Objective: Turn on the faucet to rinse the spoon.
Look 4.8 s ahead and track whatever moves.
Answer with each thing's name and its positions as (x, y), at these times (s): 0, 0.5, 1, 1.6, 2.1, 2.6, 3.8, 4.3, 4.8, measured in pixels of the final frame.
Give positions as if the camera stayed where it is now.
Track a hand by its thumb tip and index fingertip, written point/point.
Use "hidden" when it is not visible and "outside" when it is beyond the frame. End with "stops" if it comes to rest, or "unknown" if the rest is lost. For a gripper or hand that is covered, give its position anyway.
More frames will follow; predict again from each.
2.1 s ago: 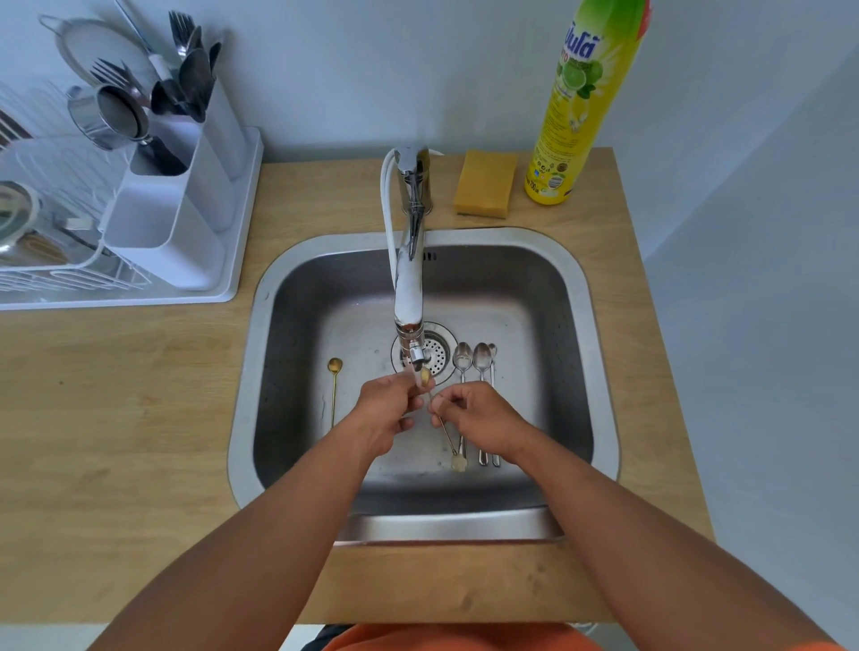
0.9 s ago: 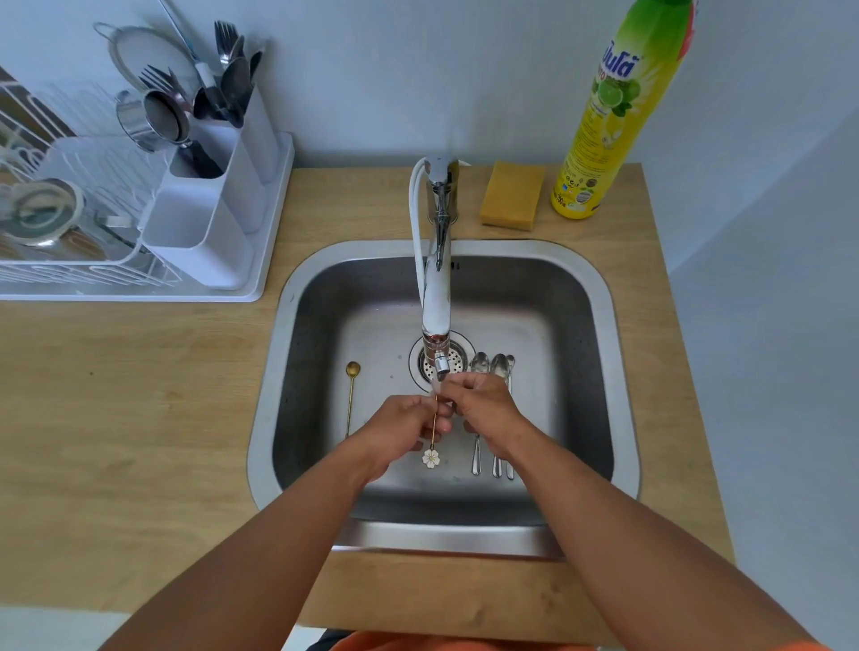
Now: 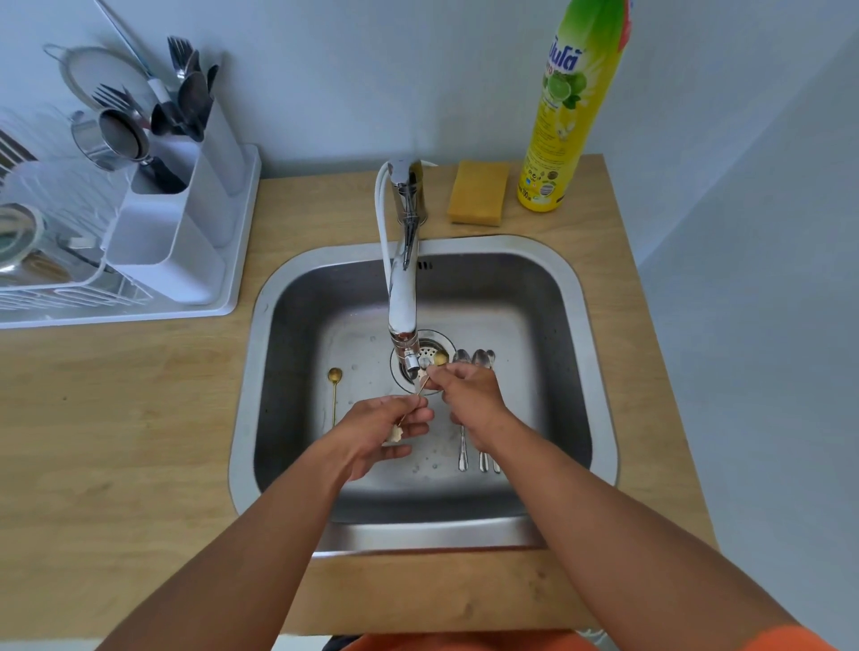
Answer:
gold spoon with flower handle: (417, 397) (412, 396) (416, 378) (489, 395) (482, 391) (486, 382) stops
gold spoon with flower handle: (334, 407) (334, 407) (334, 407) (334, 407) (341, 424) (380, 427) (433, 431) (439, 430) (439, 425)
left hand: (416, 397)/(425, 405) (416, 407)/(421, 414) (423, 410)/(421, 416) (342, 403)/(336, 406) (343, 416)/(343, 425) (384, 416)/(382, 418) (424, 377)/(423, 389) (423, 379)/(420, 392) (426, 387)/(429, 393)
right hand: (431, 366)/(426, 376) (429, 366)/(426, 370) (434, 358)/(428, 365) (511, 387)/(499, 390) (515, 385)/(505, 387) (505, 376)/(508, 381) (427, 411)/(430, 422) (430, 409)/(432, 425) (434, 411)/(435, 425)

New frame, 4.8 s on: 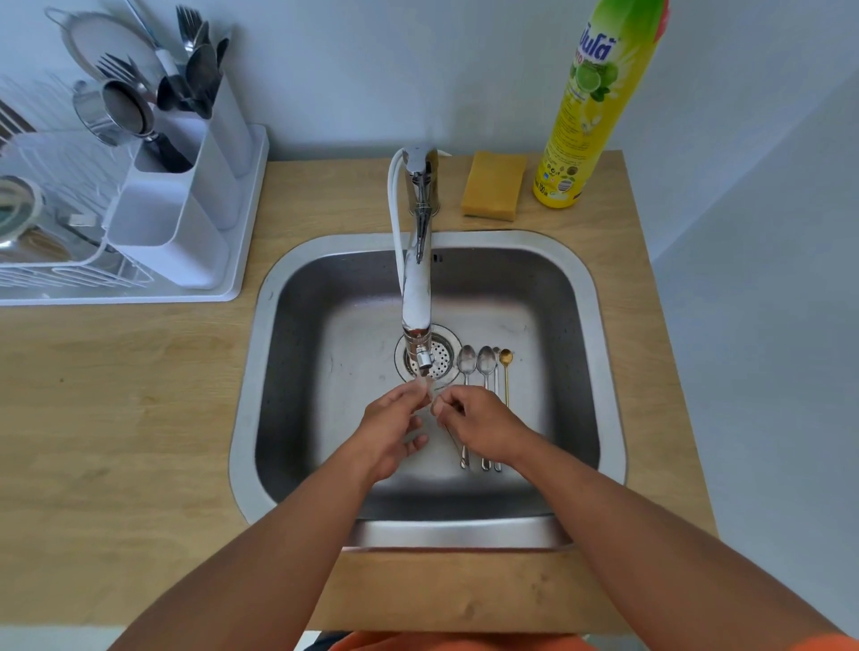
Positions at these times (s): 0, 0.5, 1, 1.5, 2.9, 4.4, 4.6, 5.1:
gold spoon with flower handle: (446, 423) (446, 425) (448, 416) (429, 405) (435, 384) (518, 390) (519, 400) (517, 386)
left hand: (432, 382)/(434, 389) (423, 371)/(423, 383) (427, 377)/(428, 374) (415, 377)/(421, 385) (427, 396)/(428, 410) (407, 409)/(414, 421) (408, 420)/(410, 436) (373, 384)/(373, 402)
right hand: (439, 407)/(440, 421) (430, 402)/(431, 414) (438, 388)/(438, 406) (428, 379)/(423, 385) (442, 363)/(435, 365) (529, 374)/(516, 377) (529, 384)/(524, 382) (505, 398)/(513, 392)

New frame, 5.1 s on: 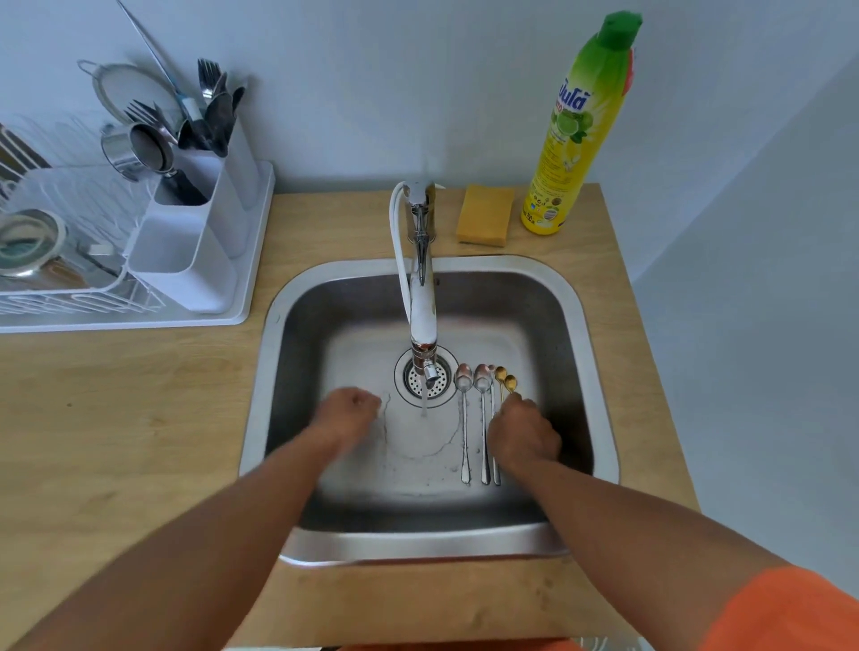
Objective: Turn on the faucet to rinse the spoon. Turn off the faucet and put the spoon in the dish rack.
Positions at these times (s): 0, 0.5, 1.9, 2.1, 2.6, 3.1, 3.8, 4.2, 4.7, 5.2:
long silver spoon: (464, 421) (464, 421) (464, 421) (470, 422) (449, 434) (327, 375) (58, 187) (107, 262) (103, 244) (103, 244)
long silver spoon: (483, 423) (483, 423) (483, 423) (483, 423) (483, 423) (483, 423) (381, 424) (233, 275) (153, 186) (192, 249)
left hand: (375, 403)/(376, 419) (400, 171)/(409, 154) (464, 410)/(456, 427) (466, 408)/(450, 420) (446, 416)/(437, 431) (324, 361)/(323, 379) (60, 178)/(57, 186) (134, 264)/(132, 276) (225, 348)/(214, 355) (317, 378)/(315, 384)
right hand: (501, 413)/(509, 407) (492, 429)/(498, 424) (498, 424)/(504, 428) (502, 422)/(508, 426) (487, 416)/(493, 426) (484, 419)/(488, 420) (380, 423)/(387, 432) (233, 294)/(243, 300) (157, 179)/(168, 195) (241, 289)/(256, 299)

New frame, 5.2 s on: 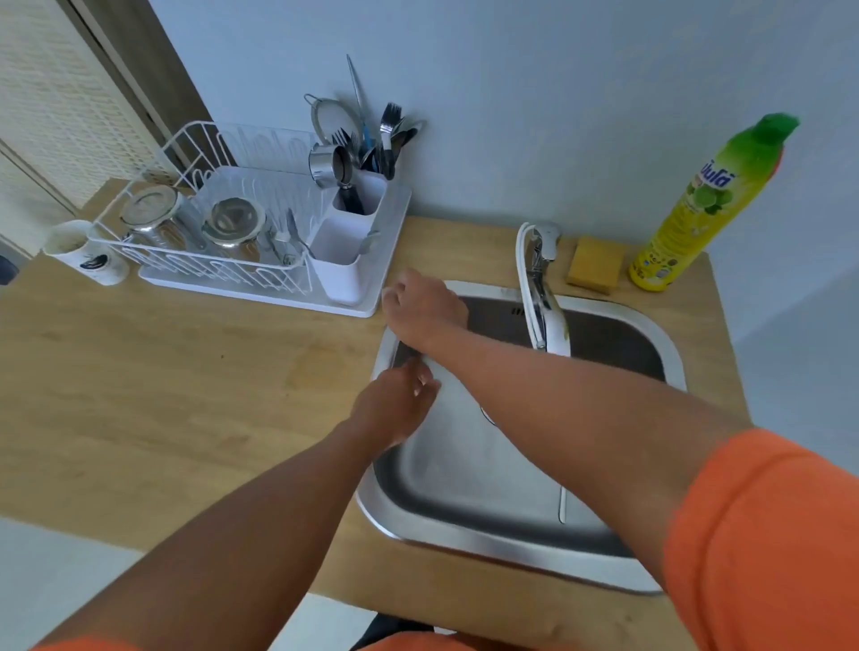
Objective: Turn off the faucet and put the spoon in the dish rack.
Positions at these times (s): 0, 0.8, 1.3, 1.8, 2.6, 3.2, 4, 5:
gold spoon with flower handle: (584, 440) (584, 440) (584, 440) (584, 440) (486, 451) (405, 190) hidden (331, 259)
slim silver spoon with tiny bowl: (570, 463) (570, 463) (570, 463) (516, 475) (323, 274) (306, 243) hidden hidden
left hand: (432, 376)/(427, 382) (546, 473)/(530, 474) (570, 447)/(548, 446) (526, 462)/(510, 459) (321, 259)/(316, 263) (322, 242)/(321, 244) (411, 383)/(411, 382) (359, 376)/(352, 349)
right hand: (392, 288)/(398, 299) (595, 465)/(593, 471) (595, 463)/(598, 459) (574, 462)/(579, 467) (481, 457)/(491, 459) (406, 216)/(413, 224) (379, 236)/(375, 245) (572, 452)/(578, 450)

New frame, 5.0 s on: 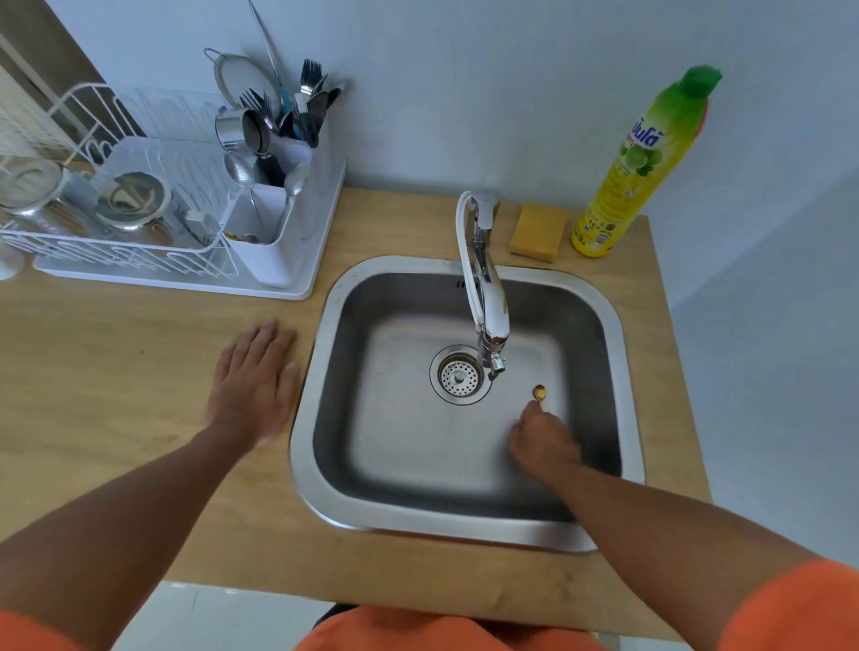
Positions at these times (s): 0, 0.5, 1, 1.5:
gold spoon with flower handle: (538, 413) (519, 437) (342, 328) (258, 143)
right hand: (521, 421)/(527, 419) (518, 442)/(520, 451) (336, 337)/(347, 342) (265, 160)/(267, 172)

